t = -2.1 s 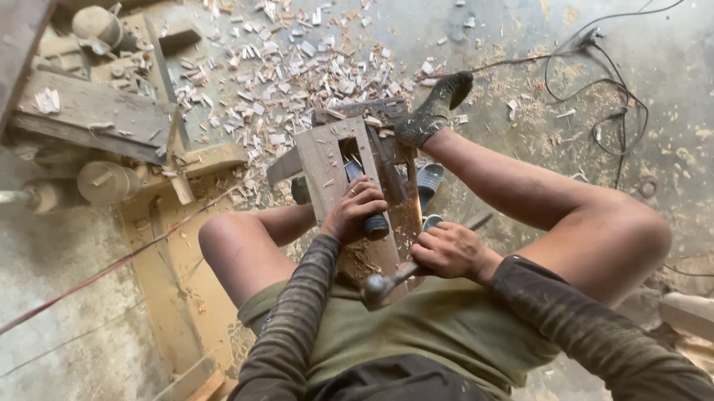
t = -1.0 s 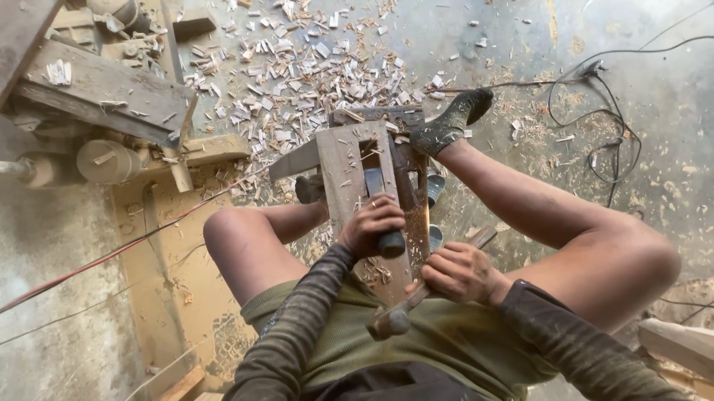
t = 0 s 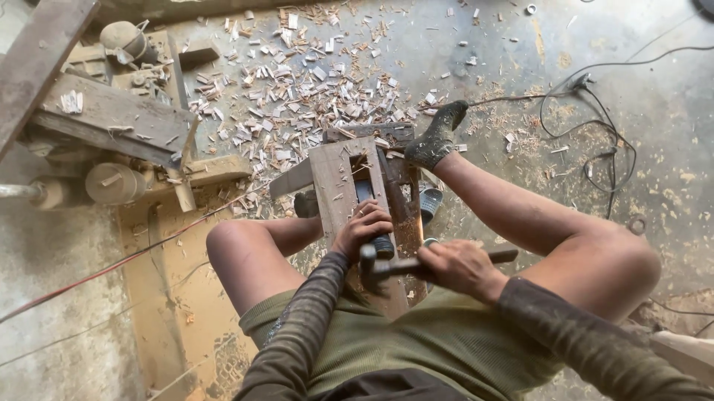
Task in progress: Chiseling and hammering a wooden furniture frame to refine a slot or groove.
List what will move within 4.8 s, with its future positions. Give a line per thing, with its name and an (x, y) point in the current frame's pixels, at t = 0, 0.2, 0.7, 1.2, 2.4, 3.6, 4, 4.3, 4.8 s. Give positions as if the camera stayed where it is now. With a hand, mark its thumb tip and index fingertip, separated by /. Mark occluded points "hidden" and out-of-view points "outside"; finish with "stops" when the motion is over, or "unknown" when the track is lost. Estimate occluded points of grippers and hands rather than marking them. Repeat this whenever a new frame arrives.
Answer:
dark-handled chisel: (374, 221) (372, 222) (371, 222) (374, 218) (368, 222) (346, 129) (321, 110) (328, 128) (355, 129)
claw hammer: (426, 263) (434, 323) (438, 292) (425, 253) (435, 284) (483, 200) (480, 197) (475, 200) (463, 204)
left hand: (388, 236)/(393, 230) (387, 243)/(392, 230) (388, 239)/(393, 228) (388, 237)/(392, 224) (383, 237)/(385, 223) (369, 133)/(351, 129) (337, 96)/(325, 95) (353, 113)/(340, 112) (379, 117)/(366, 116)
right hand: (415, 265)/(431, 260) (414, 330)/(432, 303) (416, 296)/(425, 280) (415, 258)/(432, 249) (422, 292)/(445, 282) (462, 202)/(469, 206) (463, 197)/(462, 208) (461, 202)/(460, 219) (447, 207)/(446, 215)

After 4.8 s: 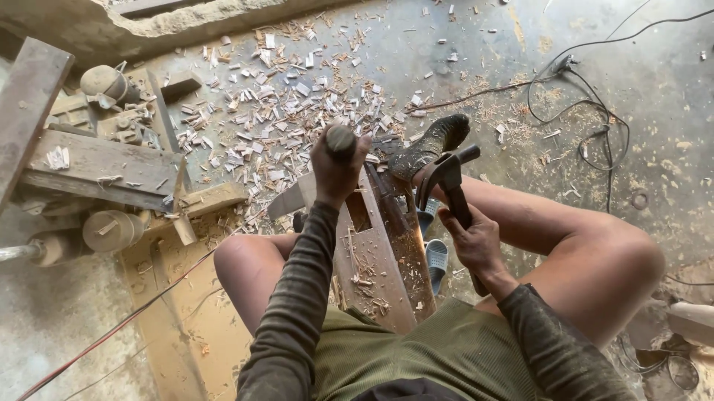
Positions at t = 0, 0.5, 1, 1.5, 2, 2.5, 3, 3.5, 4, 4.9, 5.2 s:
dark-handled chisel: (341, 150) (345, 177) (348, 166) (352, 204) (346, 193) (323, 107) (316, 190) (321, 186) (208, 133) (340, 155) (338, 154)
claw hammer: (460, 209) (450, 212) (458, 199) (455, 234) (455, 233) (453, 219) (463, 246) (463, 247) (472, 250) (459, 248) (458, 207)
left hand: (363, 135)/(351, 136) (374, 168)/(354, 157) (369, 166)/(355, 155) (373, 191)/(363, 188) (349, 138)/(341, 143) (343, 145)/(335, 143) (357, 191)/(346, 183) (343, 183)/(344, 184) (243, 110)/(209, 105) (370, 148)/(354, 142) (363, 147)/(349, 145)
right hand: (444, 215)/(444, 222) (438, 219)/(440, 228) (381, 218)/(390, 199) (448, 234)/(446, 246) (448, 220)/(446, 241) (449, 199)/(443, 225) (467, 223)/(455, 245) (467, 221)/(454, 245) (479, 216)/(467, 240) (455, 230)/(452, 250) (454, 220)/(439, 222)

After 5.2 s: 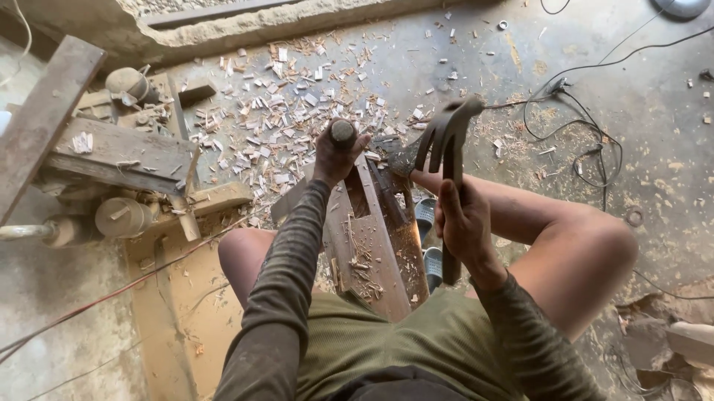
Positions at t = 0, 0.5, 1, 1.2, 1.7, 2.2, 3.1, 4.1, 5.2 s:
dark-handled chisel: (344, 143) (354, 190) (339, 130) (341, 149) (338, 129) (352, 189) (373, 221) (365, 213) (336, 145)
claw hammer: (452, 178) (389, 182) (446, 225) (441, 247) (435, 237) (436, 236) (429, 268) (423, 245) (454, 193)
left hand: (367, 137)/(354, 135) (370, 172)/(367, 161) (357, 118)/(352, 121) (356, 116)/(345, 116) (361, 119)/(351, 123) (379, 181)/(368, 181) (396, 230)/(390, 225) (386, 228)/(387, 223) (359, 139)/(348, 138)
right hand: (448, 188)/(435, 195) (386, 200)/(394, 207) (440, 219)/(434, 236) (439, 230)/(435, 249) (431, 227)/(426, 243) (431, 227)/(429, 245) (430, 279)/(438, 272) (412, 252)/(428, 241) (447, 200)/(467, 201)

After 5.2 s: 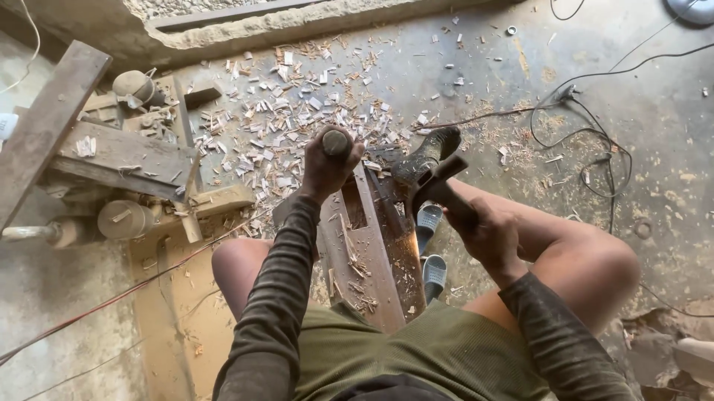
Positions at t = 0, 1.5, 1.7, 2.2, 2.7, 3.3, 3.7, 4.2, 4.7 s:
dark-handled chisel: (336, 151) (339, 174) (342, 179) (334, 163) (343, 153) (319, 144) (323, 164) (361, 243) (371, 231)
claw hammer: (455, 203) (418, 186) (384, 188) (408, 117) (418, 101) (415, 123) (456, 115) (434, 144) (424, 268)
left hand: (360, 146)/(348, 144) (360, 171)/(356, 166) (362, 168)/(355, 161) (349, 154)/(344, 150) (360, 145)/(355, 144) (324, 117)/(319, 118) (344, 154)/(337, 154) (387, 261)/(378, 248) (391, 234)/(387, 232)
right hand: (448, 210)/(469, 211) (411, 209)/(425, 192) (378, 198)/(396, 193) (401, 145)/(402, 154) (423, 31)/(401, 109) (446, 42)/(410, 96) (502, 11)/(448, 88) (442, 100)/(422, 152) (412, 263)/(425, 258)

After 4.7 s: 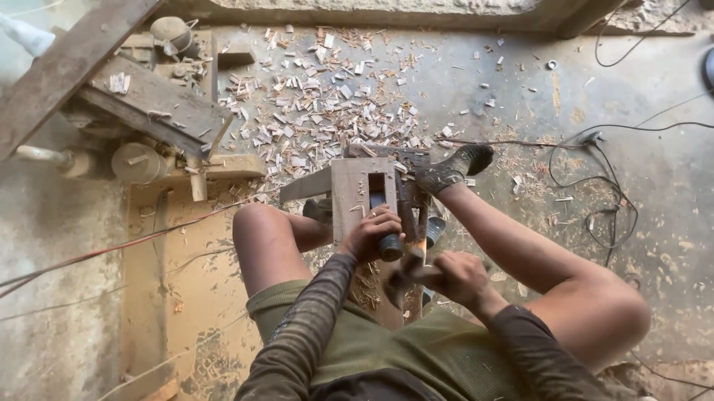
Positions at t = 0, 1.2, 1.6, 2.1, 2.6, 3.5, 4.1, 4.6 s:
dark-handled chisel: (385, 228) (381, 145) (380, 157) (383, 153) (386, 229) (344, 185) (325, 211) (324, 211)
claw hammer: (432, 275) (451, 238) (463, 234) (516, 213) (462, 255) (469, 249) (458, 267) (460, 291)
left hand: (404, 235)/(400, 232) (403, 150)/(393, 132) (405, 162)/(395, 155) (403, 160)/(396, 145) (408, 233)/(401, 219) (352, 148)/(355, 150) (311, 198)/(298, 188) (309, 205)/(290, 184)
right hand: (421, 268)/(434, 266) (441, 237)/(456, 239) (450, 235)/(466, 239) (441, 200)/(445, 195) (454, 254)/(450, 266) (459, 252)/(454, 254) (461, 239)/(452, 257) (469, 260)/(453, 275)

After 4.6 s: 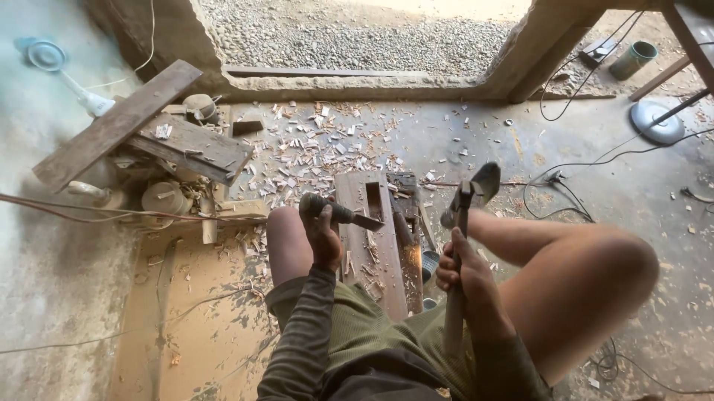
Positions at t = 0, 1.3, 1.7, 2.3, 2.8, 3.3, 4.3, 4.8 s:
dark-handled chisel: (339, 214) (375, 194) (347, 212) (362, 203) (369, 217) (378, 212) (371, 212) (368, 223)
claw hammer: (459, 262) (430, 188) (428, 222) (433, 235) (402, 215) (441, 241) (442, 235) (406, 226)
left hand: (327, 208)/(311, 194) (398, 197)/(384, 182) (370, 209)/(363, 205) (384, 203)/(376, 195) (391, 214)/(386, 202) (395, 212)/(389, 207) (389, 206)/(383, 205) (389, 219)/(386, 212)
right hand: (462, 234)/(451, 251) (424, 200)/(422, 206) (416, 227)/(421, 240) (427, 240)/(428, 257) (403, 223)/(412, 226) (435, 240)/(436, 257) (437, 235)/(437, 257) (405, 240)/(422, 238)

